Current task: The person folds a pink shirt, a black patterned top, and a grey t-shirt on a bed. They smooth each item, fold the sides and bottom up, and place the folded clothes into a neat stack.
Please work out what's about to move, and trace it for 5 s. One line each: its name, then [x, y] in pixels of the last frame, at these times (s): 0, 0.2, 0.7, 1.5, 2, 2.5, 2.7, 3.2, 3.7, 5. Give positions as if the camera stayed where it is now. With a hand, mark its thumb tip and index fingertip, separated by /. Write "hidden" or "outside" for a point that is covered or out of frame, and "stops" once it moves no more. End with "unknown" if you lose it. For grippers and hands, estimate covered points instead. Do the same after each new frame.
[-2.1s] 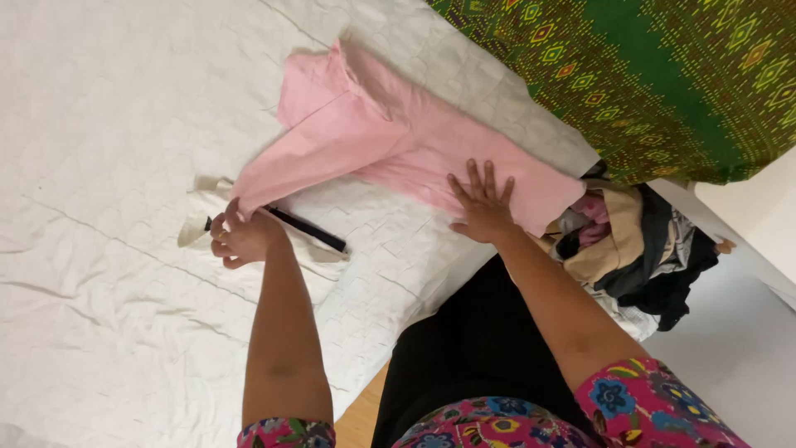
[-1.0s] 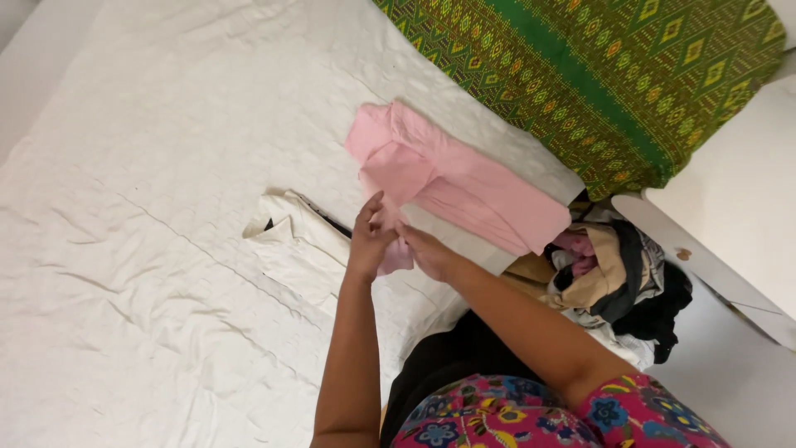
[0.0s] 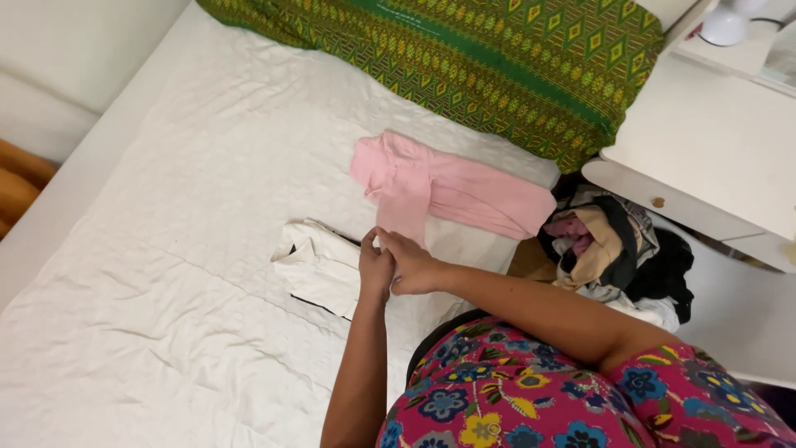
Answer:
light pink shirt: [442, 184] [444, 183] [468, 176] [456, 175] [457, 183] [455, 194] [455, 195] [457, 193] [458, 191] [451, 184]
left hand: [391, 245]/[378, 229] [398, 246]/[389, 228] [415, 237]/[425, 197] [404, 206]/[404, 204] [414, 180]/[405, 180] [415, 165]/[405, 165] [419, 165]/[404, 160] [416, 156]/[404, 155] [400, 163]/[398, 158] [462, 190]/[452, 160]
right hand: [396, 288]/[380, 229] [401, 276]/[389, 222] [444, 243]/[430, 225] [542, 185]/[525, 177] [569, 188]/[553, 183] [567, 225]/[564, 225] [570, 228]/[569, 227] [563, 230]/[570, 225] [577, 230]/[578, 226] [485, 223]/[474, 192]

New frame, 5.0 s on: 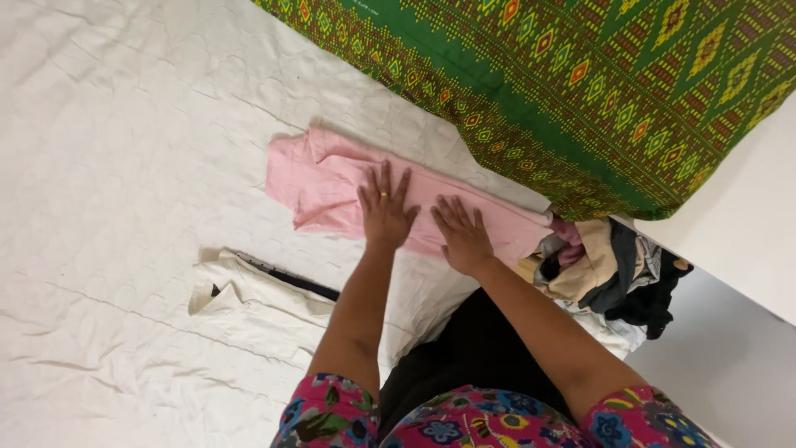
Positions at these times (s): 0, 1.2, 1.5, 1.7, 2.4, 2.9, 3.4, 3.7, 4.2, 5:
light pink shirt: [404, 199] [384, 175] [394, 179] [395, 177] [422, 175] [418, 176] [397, 165] [388, 166] [381, 169] [385, 163]
left hand: [419, 206]/[407, 167] [458, 238]/[462, 199] [462, 231]/[457, 191] [469, 227]/[460, 185] [521, 226]/[540, 232] [533, 208]/[554, 194] [466, 180]/[487, 185] [427, 171]/[459, 187] [422, 203]/[422, 202] [423, 199]/[418, 197]
right hand: [445, 246]/[434, 207] [498, 217]/[503, 197] [516, 235]/[521, 215] [530, 233]/[527, 222] [560, 207]/[543, 199] [547, 211]/[517, 209] [524, 187]/[487, 183] [487, 186]/[477, 191] [449, 209]/[455, 192] [459, 224]/[460, 183]

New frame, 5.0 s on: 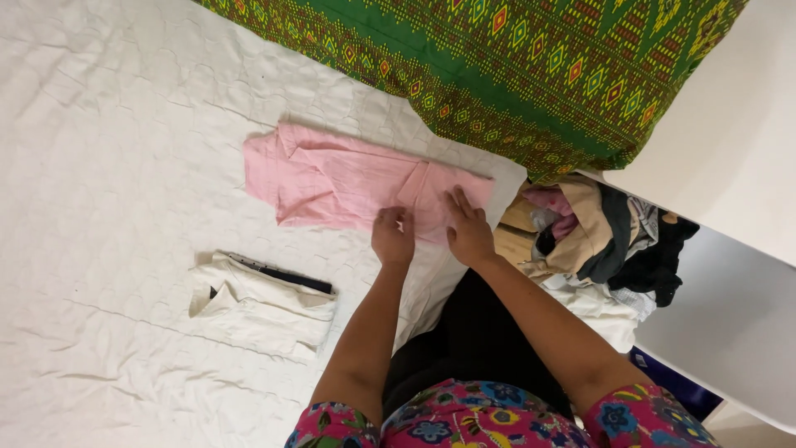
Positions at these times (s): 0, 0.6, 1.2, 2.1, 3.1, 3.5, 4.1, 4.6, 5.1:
light pink shirt: [367, 184] [369, 183] [360, 186] [358, 185] [394, 202] [393, 196] [391, 193] [391, 194] [433, 211]
left hand: [409, 213]/[405, 212] [423, 216]/[414, 213] [413, 196]/[413, 193] [460, 214]/[448, 179] [434, 189]/[457, 185] [427, 230]/[424, 193] [408, 221]/[390, 182] [454, 203]/[429, 176] [482, 197]/[470, 178]
right hand: [451, 233]/[445, 193] [434, 212]/[430, 196] [427, 203]/[432, 197] [464, 204]/[478, 192] [451, 223]/[468, 204] [431, 232]/[449, 193] [432, 240]/[441, 195] [448, 215]/[460, 203] [470, 219]/[493, 206]

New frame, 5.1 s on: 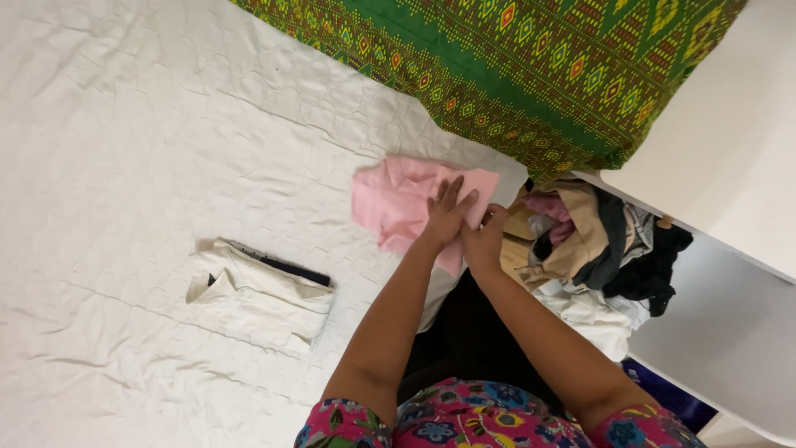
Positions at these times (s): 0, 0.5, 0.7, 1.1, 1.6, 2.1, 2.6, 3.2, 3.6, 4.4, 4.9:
light pink shirt: [425, 209] [413, 219] [404, 226] [405, 223] [405, 223] [409, 220] [408, 222] [392, 237] [357, 249] [325, 278] [275, 306]
left hand: [474, 197]/[461, 178] [392, 203]/[400, 194] [387, 211]/[385, 209] [382, 207]/[361, 197] [392, 213]/[370, 205] [399, 212]/[382, 208] [394, 214]/[376, 210] [366, 222]/[365, 224] [341, 224]/[374, 210] [302, 287]/[331, 266] [269, 324]/[267, 309]
right hand: [461, 217]/[484, 206] [405, 254]/[422, 213] [404, 253]/[411, 212] [407, 244]/[407, 200] [412, 244]/[412, 200] [413, 248]/[410, 205] [418, 229]/[449, 190] [394, 235]/[414, 201] [351, 264]/[354, 215] [325, 264]/[318, 238] [275, 296]/[274, 265]

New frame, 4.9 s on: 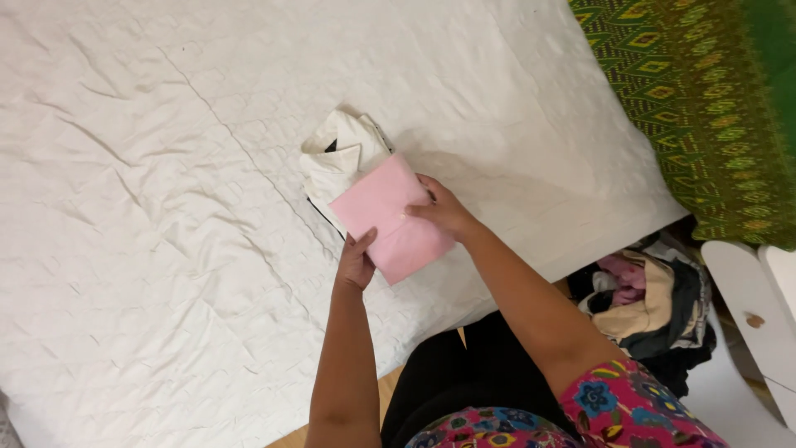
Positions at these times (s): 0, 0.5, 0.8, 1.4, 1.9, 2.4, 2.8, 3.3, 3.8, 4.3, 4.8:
light pink shirt: [392, 218] [361, 204] [362, 179] stops
left hand: [374, 230]/[366, 212] [358, 221]/[334, 210] [367, 204]/[349, 182] [376, 199]/[365, 175] [406, 226]/[396, 196] [478, 244]/[479, 209] [561, 280]/[575, 247] [655, 354]/[686, 329] [699, 385]/[730, 365] [678, 353]/[697, 335] [647, 309]/[656, 293]
right hand: [408, 209]/[411, 177] [383, 211]/[386, 173] [376, 224]/[370, 192] [382, 223]/[377, 186] [409, 232]/[408, 199] [480, 249]/[491, 213] [560, 284]/[588, 250] [656, 355]/[697, 335] [698, 382]/[739, 369] [665, 346]/[698, 335] [627, 298]/[656, 291]

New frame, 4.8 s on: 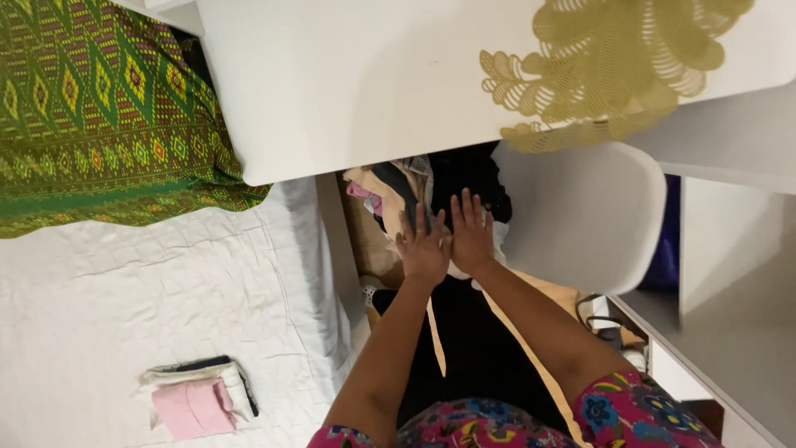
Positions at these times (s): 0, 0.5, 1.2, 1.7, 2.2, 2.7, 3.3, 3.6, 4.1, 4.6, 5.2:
black patterned top: [470, 177] [470, 177] [451, 186] [466, 228] [431, 180] [432, 175] [464, 245] [487, 250] [557, 405] outside outside
bunch of beige, dark grey and printed clothes: [396, 189] [396, 189] [396, 189] [396, 189] [378, 171] [381, 168] [440, 191] [471, 207] [471, 207] [471, 207] hidden
left hand: [449, 237]/[443, 211] [442, 187]/[437, 161] [460, 213]/[468, 184] [465, 227]/[465, 194] [434, 182]/[396, 159] [423, 179]/[405, 171] [476, 211]/[474, 207] [472, 224]/[469, 191] [554, 312]/[586, 276] [569, 345]/[572, 315] outside
right hand: [446, 235]/[455, 196] [441, 175]/[448, 154] [464, 210]/[467, 201] [501, 219]/[506, 213] [452, 211]/[455, 207] [438, 211]/[441, 205] [466, 237]/[471, 225] [510, 244]/[509, 223] [583, 379]/[569, 352] outside outside

